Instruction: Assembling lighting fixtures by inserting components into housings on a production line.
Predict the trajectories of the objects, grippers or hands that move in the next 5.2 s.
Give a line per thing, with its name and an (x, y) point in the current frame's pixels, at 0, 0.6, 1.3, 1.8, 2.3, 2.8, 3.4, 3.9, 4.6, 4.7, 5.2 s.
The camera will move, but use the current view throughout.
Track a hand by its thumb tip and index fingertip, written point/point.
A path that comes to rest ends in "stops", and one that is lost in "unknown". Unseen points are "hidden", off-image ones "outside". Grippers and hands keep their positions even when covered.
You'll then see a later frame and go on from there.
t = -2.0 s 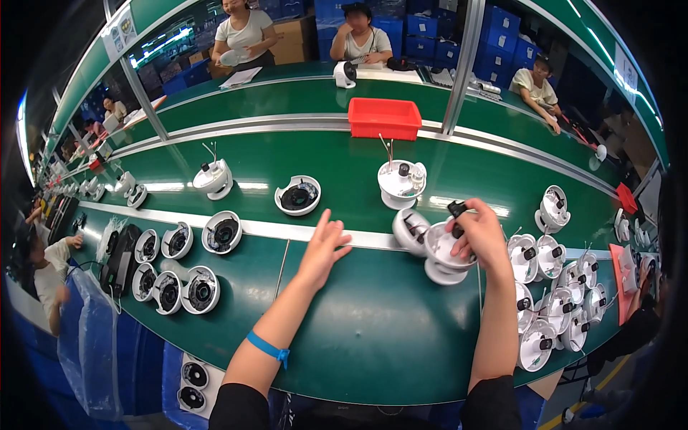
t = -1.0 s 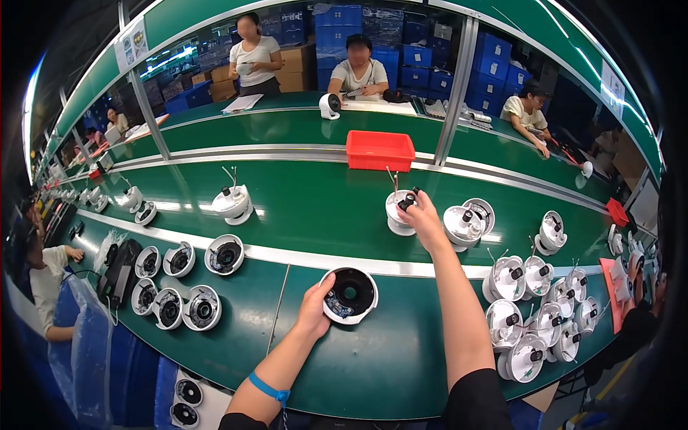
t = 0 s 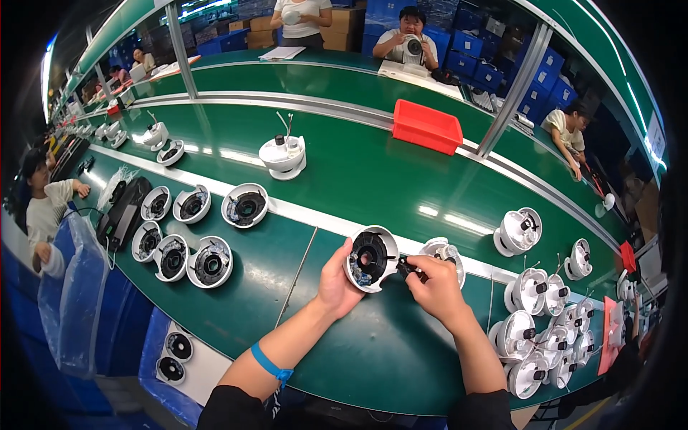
white fixture cover with black insert: (371, 258) (376, 262) (381, 263) (381, 265) (379, 258) (383, 258) (386, 258) (389, 258) (392, 259) (402, 261) (415, 262)
white fixture base with wires: (441, 264) (427, 268) (426, 267) (426, 266) (424, 266) (423, 267) (423, 267) (424, 266) (431, 265) (439, 267) (447, 271)
left hand: (348, 237)/(378, 236) (354, 247)/(386, 242) (381, 296)/(395, 244) (370, 284)/(389, 242) (362, 265)/(379, 234) (375, 280)/(380, 234) (381, 288)/(381, 235) (386, 293)/(381, 233) (380, 263)/(382, 231) (389, 268)/(388, 233) (400, 273)/(400, 238)
right hand: (411, 272)/(407, 258) (396, 300)/(394, 290) (387, 302)/(394, 299) (394, 296)/(391, 280) (386, 301)/(381, 286) (378, 308)/(381, 288) (377, 310)/(384, 297) (379, 305)/(387, 296) (387, 296)/(386, 282) (389, 300)/(389, 286) (400, 297)/(400, 294)

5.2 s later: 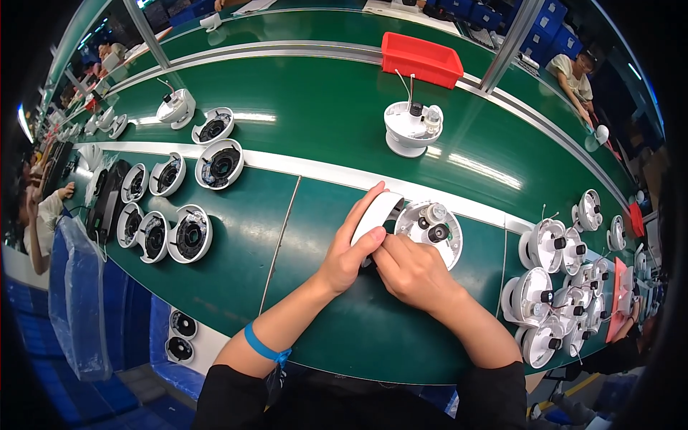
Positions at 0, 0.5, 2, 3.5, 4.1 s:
white fixture cover with black insert: (376, 223) (322, 201) (384, 90) stops
white fixture base with wires: (430, 233) (378, 239) (388, 130) stops
white fixture cover with black insert: (213, 126) (213, 126) (318, 174) (293, 225) (322, 239)
white fixture base with wires: (413, 128) (413, 128) (447, 229) (425, 231) (430, 233)
left hand: (380, 231)/(381, 185) (312, 182)/(336, 172) (302, 168)/(291, 150) (353, 240)/(360, 181) (371, 278)/(379, 197)
right hand: (385, 260)/(384, 255) (399, 239)/(397, 215) (451, 230)/(450, 204) (378, 268)/(372, 249) (383, 257)/(378, 248)

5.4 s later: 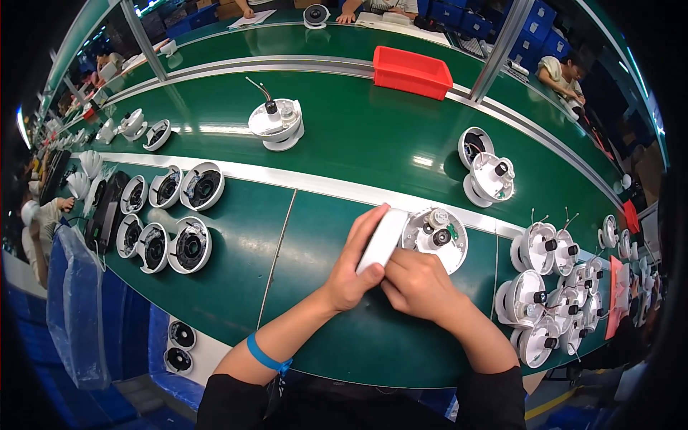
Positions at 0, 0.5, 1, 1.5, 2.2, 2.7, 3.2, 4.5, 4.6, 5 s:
white fixture cover with black insert: (382, 241) (381, 240) (383, 238) (448, 259) (376, 223) (417, 157) hidden (463, 155) stops
white fixture base with wires: (435, 240) (440, 238) (433, 246) (465, 257) (455, 276) (485, 185) (512, 188) stops
white fixture cover with black insert: (189, 245) (189, 245) (189, 245) (189, 245) (189, 245) (189, 245) (222, 237) (348, 224) (349, 228) (353, 229)
white fixture base with wires: (276, 124) (276, 124) (276, 124) (276, 124) (276, 124) (276, 124) (276, 124) (427, 248) (422, 247) (397, 246)
left hand: (379, 267)/(376, 201) (351, 219)/(366, 196) (376, 243)/(373, 201) (400, 249)/(397, 209) (359, 207)/(344, 188) (251, 239)/(272, 238) (212, 257)/(215, 258) (307, 204)/(355, 200) (310, 206)/(356, 203) (322, 218)/(360, 203)
right hand: (388, 277)/(384, 266) (396, 257)/(387, 247) (380, 278)/(380, 271) (401, 282)/(403, 278) (437, 265)/(425, 240) (463, 154)/(462, 144) (414, 138)/(413, 121) (414, 223)/(408, 209) (415, 226)/(408, 211) (385, 268)/(380, 252)

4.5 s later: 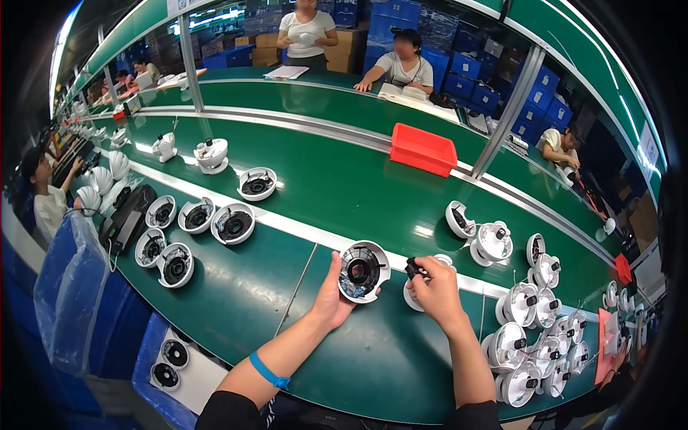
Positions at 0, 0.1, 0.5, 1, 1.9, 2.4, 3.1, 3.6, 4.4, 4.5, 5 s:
white fixture cover with black insert: (362, 271) (363, 274) (368, 274) (373, 277) (383, 287) (369, 274) (375, 276) (378, 276) (375, 281) (376, 281) (382, 282)
white fixture base with wires: (428, 284) (425, 283) (409, 274) (409, 271) (407, 269) (410, 267) (410, 269) (416, 270) (423, 275) (423, 276) (431, 277)
left hand: (331, 251)/(368, 253) (333, 253)/(369, 255) (344, 263)/(374, 256) (369, 300)/(378, 254) (384, 318)/(392, 260) (351, 267)/(371, 251) (375, 296)/(374, 252) (382, 294)/(376, 249) (370, 272)/(374, 250) (374, 279)/(375, 251) (386, 293)/(382, 257)
right hand: (416, 276)/(411, 264) (416, 278)/(412, 265) (389, 310)/(386, 296) (384, 315)/(384, 301) (391, 304)/(391, 300) (384, 306)/(377, 294) (378, 316)/(379, 305) (380, 309)/(381, 301) (377, 312)/(379, 297) (377, 314)/(378, 300) (384, 310)/(388, 311)

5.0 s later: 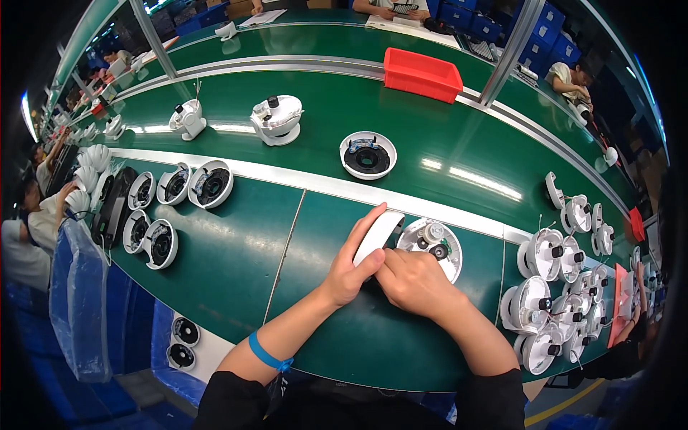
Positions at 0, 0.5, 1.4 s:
white fixture cover with black insert: (377, 239) (380, 233) (465, 131)
white fixture base with wires: (430, 249) (425, 254) (469, 160)
white fixture cover with black insert: (368, 155) (368, 155) (334, 257)
left hand: (383, 254)/(377, 206) (368, 212)/(383, 205) (335, 218)/(335, 202)
right hand: (383, 271)/(388, 272) (436, 257)/(430, 239) (433, 143)/(434, 128)

